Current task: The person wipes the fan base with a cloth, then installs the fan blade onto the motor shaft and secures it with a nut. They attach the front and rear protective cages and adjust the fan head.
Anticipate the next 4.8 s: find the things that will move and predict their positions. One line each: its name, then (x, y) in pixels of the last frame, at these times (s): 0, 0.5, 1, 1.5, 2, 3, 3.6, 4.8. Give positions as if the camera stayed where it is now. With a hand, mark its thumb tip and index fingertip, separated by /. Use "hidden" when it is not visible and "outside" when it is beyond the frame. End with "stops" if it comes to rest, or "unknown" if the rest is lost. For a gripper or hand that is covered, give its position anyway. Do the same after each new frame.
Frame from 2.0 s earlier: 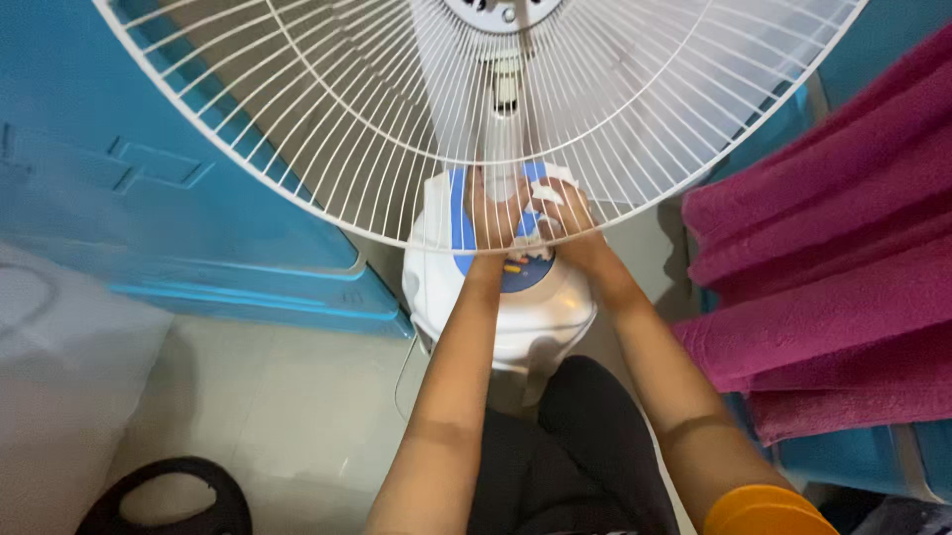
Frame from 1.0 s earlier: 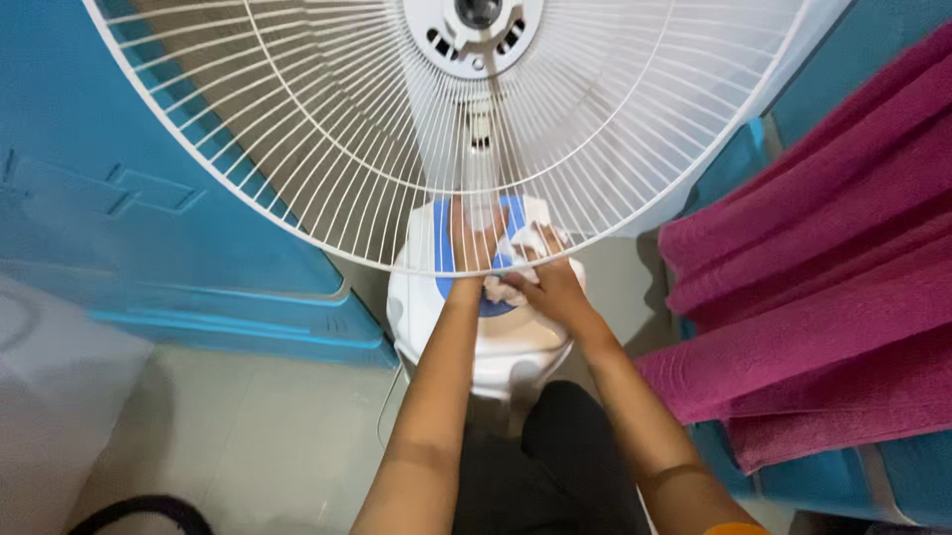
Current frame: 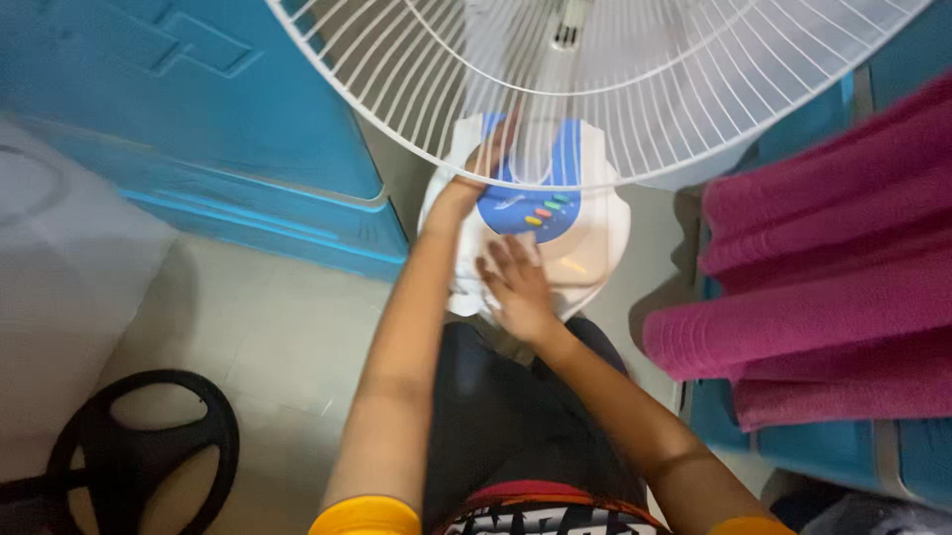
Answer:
white wiping tissue: (498, 270) (480, 211) (494, 122) (587, 211) (568, 234) (465, 167) (514, 222) (529, 217)
left hand: (512, 136)/(497, 103) (521, 239)/(518, 200) (520, 159)/(527, 132) (597, 256)/(621, 237) (578, 287)/(589, 278) (506, 192)/(508, 169) (515, 249)/(520, 220) (544, 237)/(542, 210)
right hand: (490, 286)/(484, 255) (550, 207)/(544, 186) (600, 191)/(594, 166) (623, 170)/(594, 165) (604, 170)/(573, 174) (575, 190)/(559, 174) (563, 190)/(564, 162) (549, 188)/(552, 159)

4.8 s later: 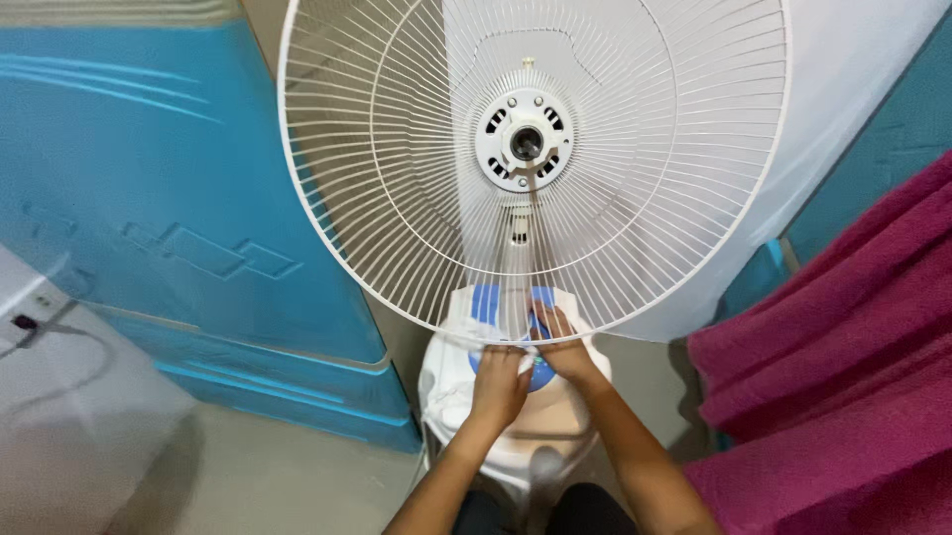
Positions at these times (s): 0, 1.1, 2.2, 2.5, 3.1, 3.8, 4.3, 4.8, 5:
white wiping tissue: (513, 357) (545, 368) (503, 308) (518, 329) (466, 295) (360, 239) outside (457, 48) (468, 40)
white fan with rear cage: (519, 226) (519, 226) (519, 226) (519, 226) (522, 250) (524, 275) (507, 280) (462, 279) (461, 264)
left hand: (529, 375)/(524, 350) (531, 359)/(534, 348) (504, 329)/(496, 307) (479, 344)/(493, 318) (468, 350)/(438, 298) (445, 364)/(437, 330) (476, 237)/(483, 268) (457, 218)/(440, 236) (434, 55)/outside
right hand: (534, 330)/(534, 305) (541, 331)/(533, 318) (514, 426)/(516, 423) (480, 379)/(480, 330) (458, 311)/(455, 282) (396, 254)/(376, 226) outside (442, 35)/(438, 40) (452, 40)/(448, 48)

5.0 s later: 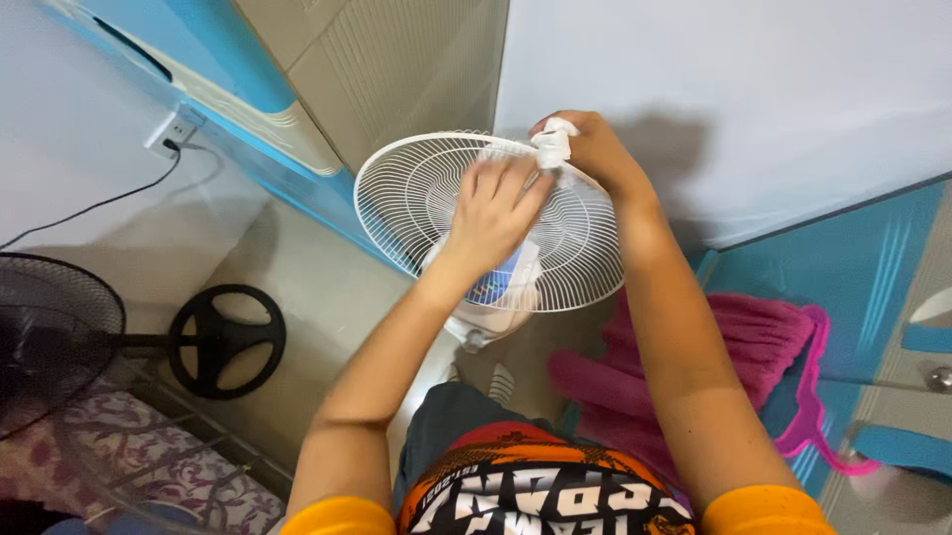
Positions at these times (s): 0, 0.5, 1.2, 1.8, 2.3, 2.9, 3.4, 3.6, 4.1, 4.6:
white wiping tissue: (552, 143) (553, 144) (502, 195) (540, 170) (484, 181) (477, 176) (484, 183) (486, 186) (508, 180) (513, 177)
white fan with rear cage: (498, 238) (494, 244) (490, 237) (463, 227) (467, 228) (465, 238) (465, 236) (469, 238) (474, 225) (477, 225)
left hand: (535, 197)/(538, 176) (489, 162)/(499, 156) (486, 264)/(506, 233) (529, 304)/(508, 262) (540, 314)/(499, 267) (528, 299)/(501, 265) (533, 311)/(505, 270) (542, 326)/(505, 275) (529, 306)/(502, 266) (526, 305)/(501, 267)
right hand: (543, 142)/(539, 138) (569, 141)/(568, 129) (503, 231)/(490, 224) (481, 194)/(480, 172) (493, 211)/(486, 187) (476, 207)/(481, 183) (459, 230)/(449, 210) (476, 203)/(468, 183) (508, 205)/(505, 171) (518, 201)/(515, 170)

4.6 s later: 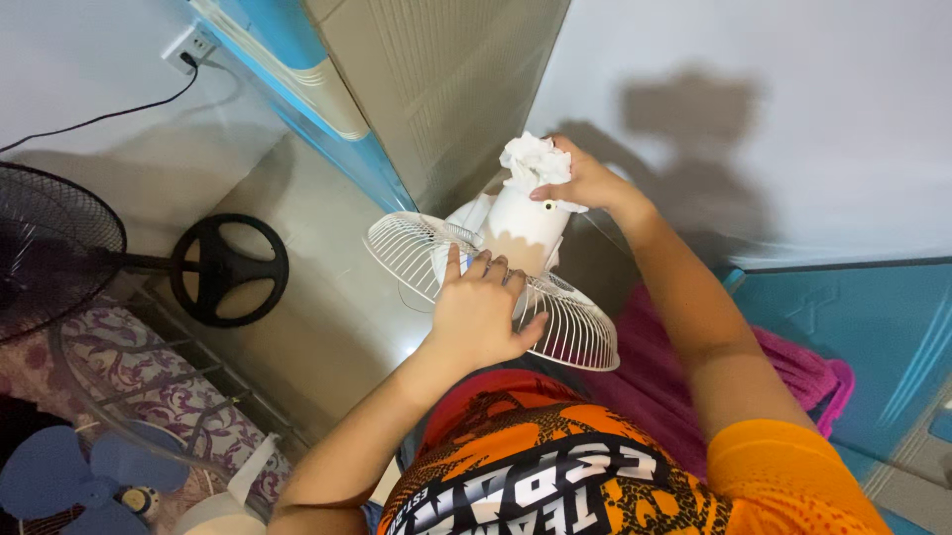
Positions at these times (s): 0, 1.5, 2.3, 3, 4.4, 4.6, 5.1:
white wiping tissue: (535, 160) hidden (577, 179) (586, 186) (557, 232) (518, 235) (542, 259)
white fan with rear cage: (506, 256) (487, 257) (507, 310) (521, 294) (534, 258) (527, 231) (539, 240)
left hand: (541, 322)/(517, 275) (534, 315)/(509, 283) (576, 275)/(555, 223) (519, 164)/(543, 139) (523, 265)/(517, 217) (507, 243)/(512, 218) (476, 254)/(486, 248)
right hand: (537, 188)/(538, 152) (480, 184)/(480, 173) (573, 180)/(578, 156) (553, 204)/(546, 188) (567, 211)/(552, 200) (514, 246)/(532, 215) (540, 241)/(549, 228)

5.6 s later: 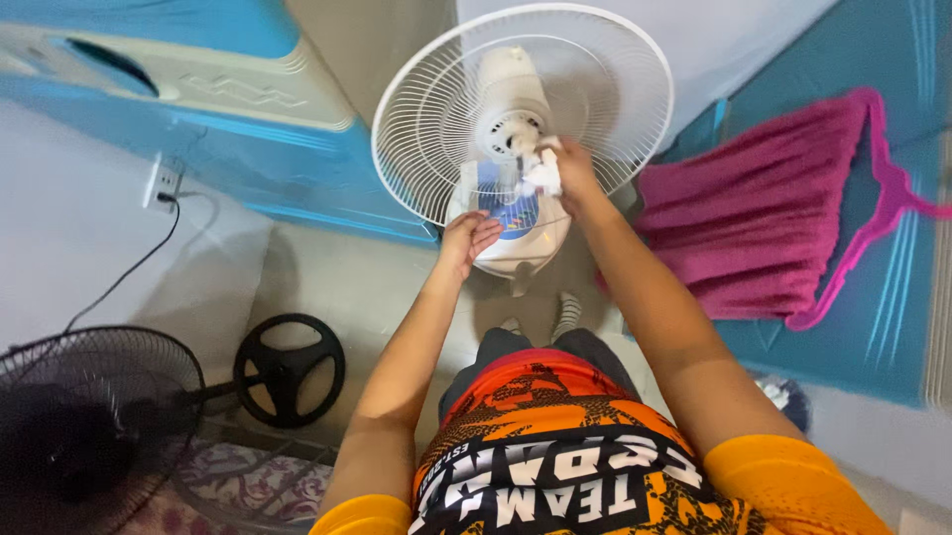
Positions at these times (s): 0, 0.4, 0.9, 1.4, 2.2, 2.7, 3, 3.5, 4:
white wiping tissue: (540, 168) (583, 273) (624, 401) (698, 422) (713, 410) hidden hidden hidden hidden
white fan with rear cage: (510, 160) (421, 256) (421, 256) (421, 256) (421, 256) (421, 256) (421, 256) (421, 256) hidden
left hand: (479, 216)/(488, 212) (580, 289)/(571, 234) (594, 382)/(602, 369) (622, 441)/(615, 413) (571, 383)/(576, 376) (421, 368)/(414, 349) (321, 405)/(316, 395) (243, 482)/(251, 486) outside
right hand: (543, 151)/(538, 149) (588, 251)/(569, 248) (613, 410)/(611, 385) (677, 424)/(682, 417) (593, 385)/(584, 376) (455, 354)/(446, 348) (345, 380)/(342, 374) (228, 445)/(227, 440) (202, 526)/(206, 528)

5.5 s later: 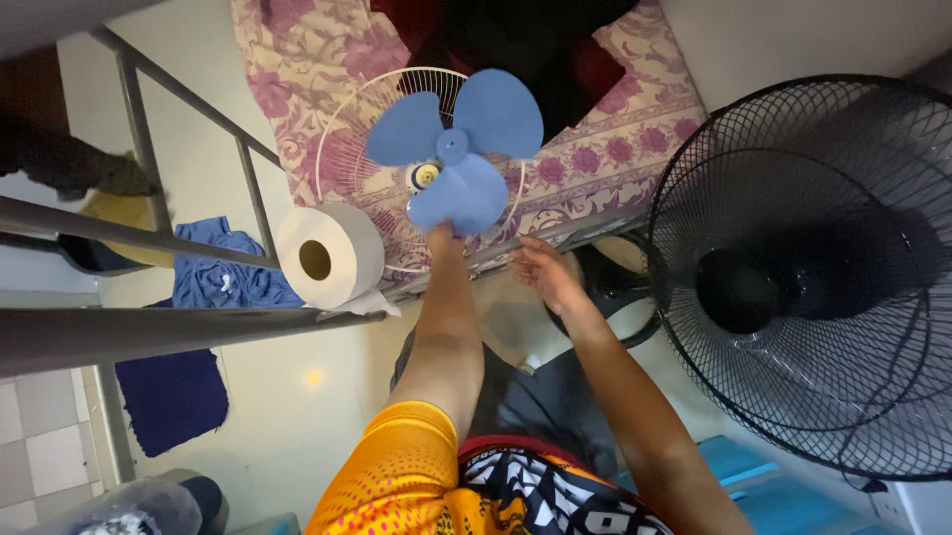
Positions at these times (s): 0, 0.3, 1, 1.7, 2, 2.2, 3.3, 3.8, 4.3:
blue three-wing fan blade: (452, 144) (492, 154) (565, 368) (550, 338) (545, 343) (545, 340) (585, 442) outside outside
white blade nut: (425, 175) (425, 175) (425, 175) (425, 175) hidden hidden (547, 332) outside hidden
left hand: (460, 216)/(445, 206) (449, 247)/(435, 227) (471, 369)/(479, 351) (471, 245)/(468, 225) (478, 232)/(470, 202) (480, 237)/(477, 209) (538, 333)/(557, 323) outside outside
right hand: (530, 251)/(522, 240) (546, 259)/(542, 245) (514, 418)/(519, 391) (507, 361)/(514, 346) (510, 372)/(516, 356) (508, 370)/(515, 354) (533, 465)/(542, 449) outside outside

